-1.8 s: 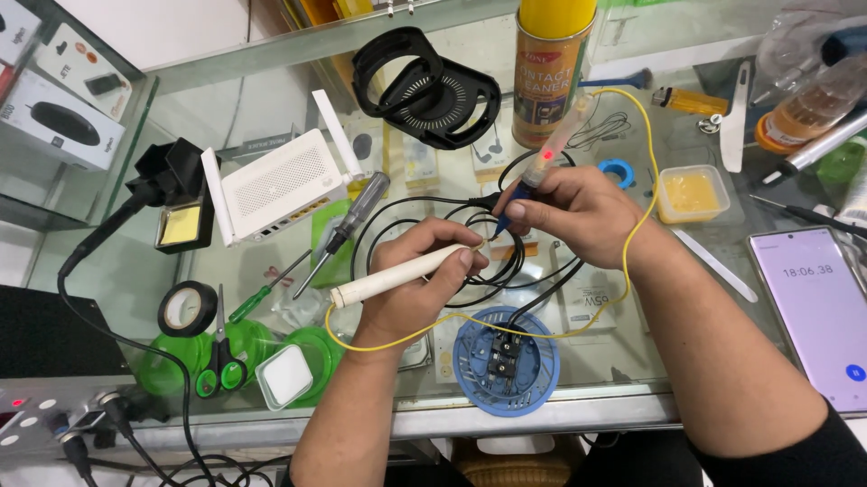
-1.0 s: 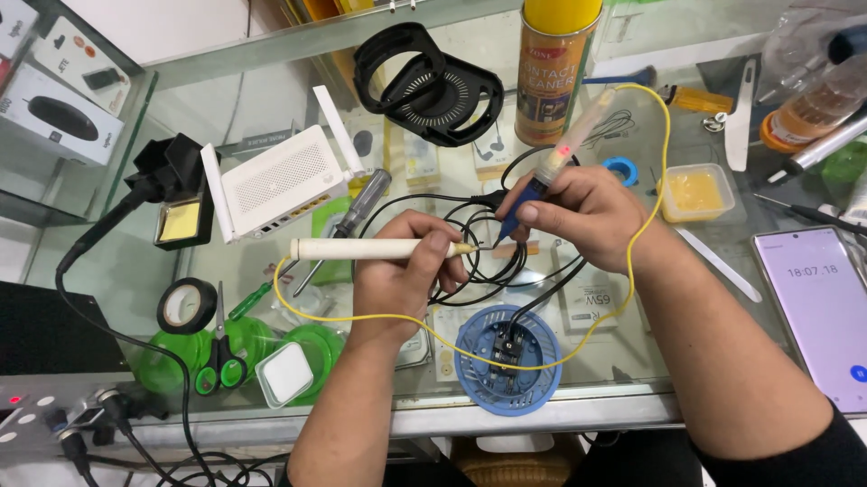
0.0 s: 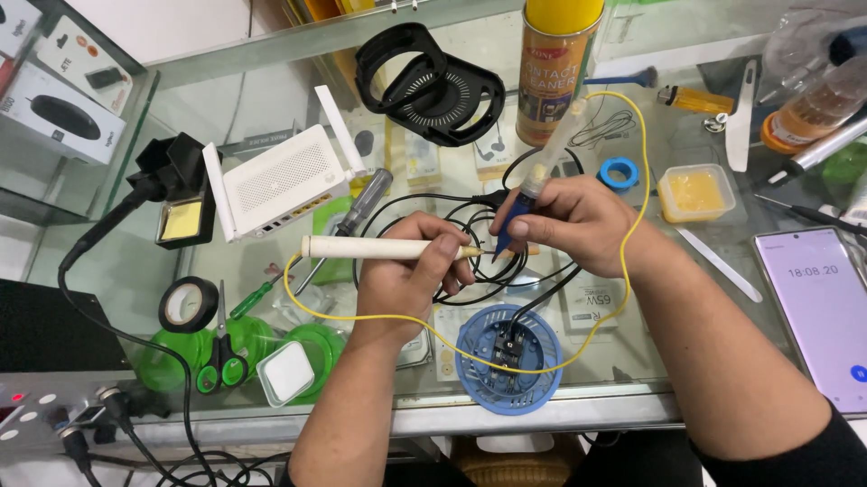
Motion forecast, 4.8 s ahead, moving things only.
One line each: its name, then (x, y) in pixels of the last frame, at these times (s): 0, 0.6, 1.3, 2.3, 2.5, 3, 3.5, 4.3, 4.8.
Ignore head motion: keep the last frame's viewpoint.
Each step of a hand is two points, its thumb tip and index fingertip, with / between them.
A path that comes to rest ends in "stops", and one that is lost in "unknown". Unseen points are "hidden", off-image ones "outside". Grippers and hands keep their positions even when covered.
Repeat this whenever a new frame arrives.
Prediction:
white tester probe with yellow wire: (385, 249) (386, 249) (386, 251) (392, 248) (391, 248) (391, 248) (372, 290) stops
blue and clear LED tester probe with yellow wire: (539, 174) (540, 177) (540, 178) (536, 184) (535, 183) (536, 184) (573, 176) (555, 192) (554, 193)
left hand: (452, 234)/(466, 241) (454, 237)/(468, 242) (457, 240)/(468, 246) (460, 243)/(474, 251) (460, 241)/(472, 252) (460, 241)/(470, 253) (443, 263)/(453, 249) (458, 271)/(468, 266) (457, 270)/(468, 265)
right hand: (508, 232)/(497, 224) (510, 233)/(498, 224) (513, 230)/(499, 225) (504, 236)/(490, 228) (503, 237)/(491, 228) (503, 238)/(490, 231) (543, 227)/(529, 201) (524, 246)/(513, 226) (522, 245)/(511, 226)

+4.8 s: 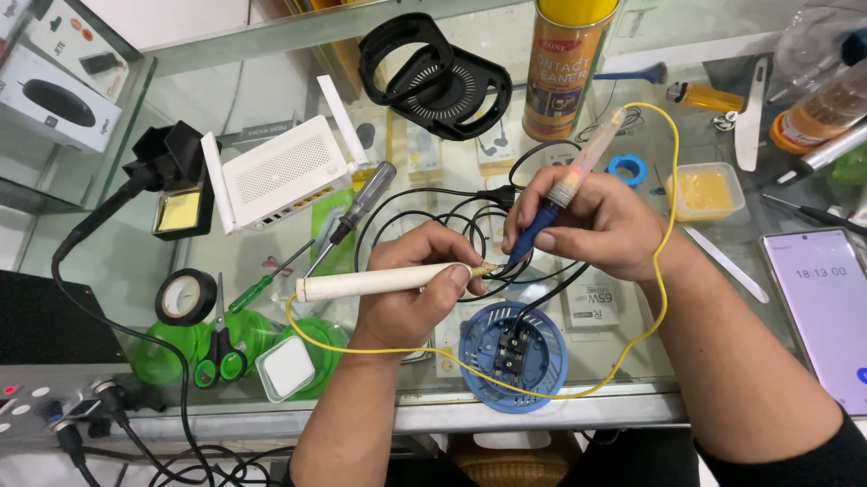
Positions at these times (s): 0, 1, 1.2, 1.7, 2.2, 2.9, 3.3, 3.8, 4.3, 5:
white tester probe with yellow wire: (383, 281) (435, 331) (435, 326) (434, 329) (364, 376) (463, 480) (459, 474) (453, 472) (444, 471) (460, 458)
blue and clear LED tester probe with yellow wire: (566, 189) (584, 192) (580, 193) (574, 199) (572, 201) (540, 322) (532, 316) (520, 324) (516, 319) (638, 197)
left hand: (467, 267)/(477, 262) (471, 246)/(468, 230) (473, 249)/(467, 233) (475, 248)/(467, 237) (439, 304)/(432, 276) (500, 423)/(492, 409) (496, 417)/(491, 403) (494, 416)/(489, 400) (493, 414)/(485, 393) (496, 415)/(483, 395)
right hand: (532, 243)/(522, 223) (516, 214)/(515, 192) (515, 216)/(514, 193) (502, 220)/(507, 195) (519, 236)/(510, 218) (519, 356)/(496, 353) (513, 355)/(496, 349) (505, 349)/(498, 351) (498, 354)/(492, 347) (587, 223)/(577, 198)

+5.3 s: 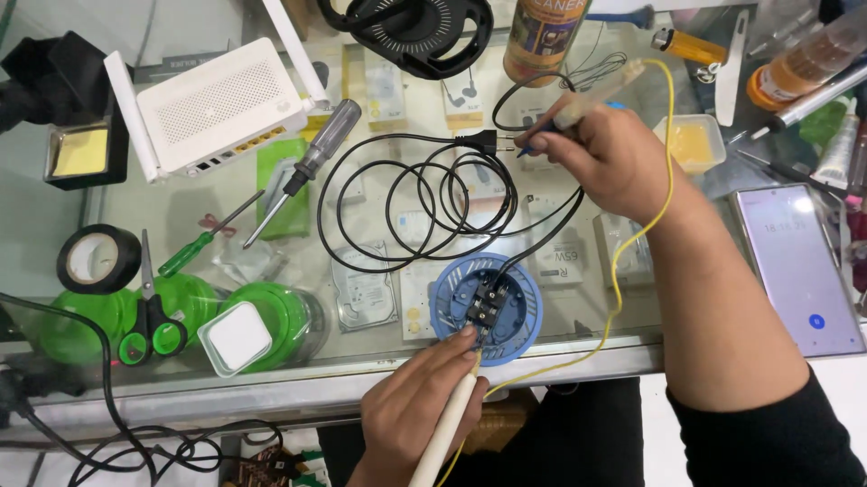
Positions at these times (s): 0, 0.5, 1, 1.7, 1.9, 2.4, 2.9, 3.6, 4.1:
white tester probe with yellow wire: (446, 429) (446, 430) (418, 433) (432, 344) (426, 343) (428, 336) (430, 339) (434, 342) (437, 343)
blue and clear LED tester probe with yellow wire: (574, 111) (560, 96) (547, 98) (544, 97) (545, 95) (543, 96) (543, 95) (541, 106) (542, 106)
left hand: (483, 379)/(473, 357) (483, 379)/(473, 357) (471, 368)/(459, 345) (478, 314)/(472, 308) (476, 311)/(465, 304) (478, 306)/(468, 301) stops
right hand: (536, 139)/(527, 145) (526, 122)/(518, 136) (514, 129)/(508, 147) (515, 130)/(515, 148) (518, 132)/(517, 147) (517, 133)/(519, 144) (517, 132)/(519, 143) (512, 140)/(515, 147) (514, 138)/(517, 158)

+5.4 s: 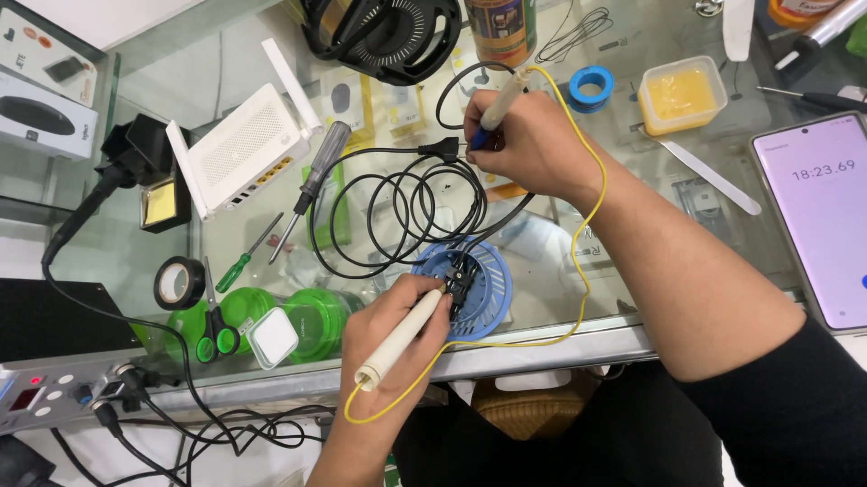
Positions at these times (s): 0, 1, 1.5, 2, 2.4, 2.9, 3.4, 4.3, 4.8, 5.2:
white tester probe with yellow wire: (401, 337) (395, 334) (402, 331) (397, 338) (407, 342) (420, 315) (418, 304) (415, 301) (387, 312) (401, 304)
left hand: (445, 299)/(442, 293) (454, 305)/(454, 294) (458, 305)/(456, 295) (458, 314)/(459, 297) (461, 310)/(462, 298) (474, 285)/(469, 273) (473, 279)/(470, 274) (480, 284)/(473, 276) (456, 283)/(457, 268) (461, 282)/(451, 287)

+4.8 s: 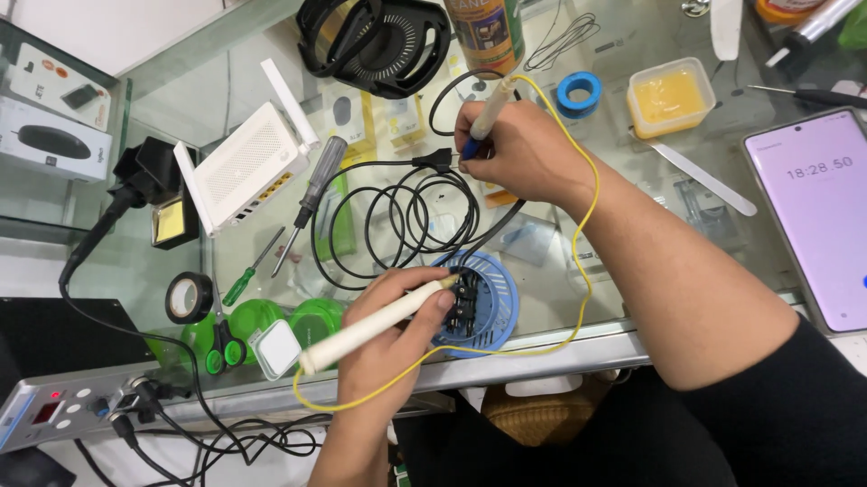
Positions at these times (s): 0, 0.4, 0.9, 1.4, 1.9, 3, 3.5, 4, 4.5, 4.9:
white tester probe with yellow wire: (379, 322) (395, 313) (395, 305) (365, 333) (402, 327) (409, 318) (405, 330) (398, 318) (408, 323) (379, 304)
left hand: (446, 292)/(448, 277) (453, 291)/(444, 295) (470, 282)/(461, 284) (473, 321)/(465, 320) (463, 318)/(457, 312) (467, 326)/(459, 317) (460, 327)/(457, 322) (461, 310)/(456, 302) (467, 309)/(460, 300) (444, 308)/(449, 306)
right hand: (469, 165)/(467, 151) (468, 166)/(467, 153) (486, 160)/(484, 144) (480, 164)/(480, 150) (467, 173)/(467, 158) stops

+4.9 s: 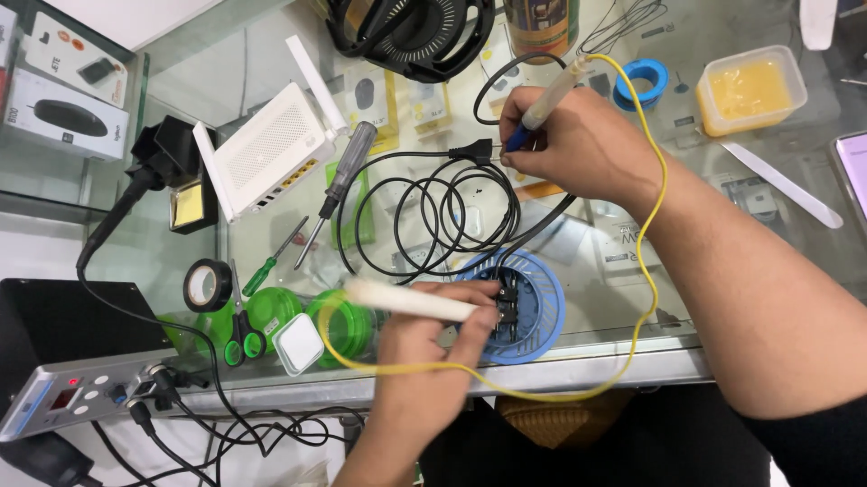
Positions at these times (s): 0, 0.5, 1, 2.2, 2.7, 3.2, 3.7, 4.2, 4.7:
white tester probe with yellow wire: (417, 303) (302, 389) (324, 383) (349, 368) (345, 386) (381, 381) (389, 380) (444, 333) (448, 338)
blue and clear LED tester probe with yellow wire: (542, 107) (567, 105) (574, 118) (692, 283) (713, 346) (556, 237) (538, 257) stops
left hand: (488, 310)/(492, 308) (349, 327)/(358, 303) (361, 328)/(359, 312) (362, 341)/(375, 308) (372, 355)/(381, 327) (416, 341)/(417, 321) (450, 341)/(453, 330) (486, 334)/(469, 325) (486, 335)/(471, 328)
right hand: (512, 159)/(514, 144) (505, 151)/(514, 136) (506, 153)/(515, 135) (619, 316)/(633, 325) (556, 345)/(564, 336) (506, 282)/(498, 263) (495, 294)/(485, 279) (502, 293)/(493, 279) (502, 292)/(493, 280)

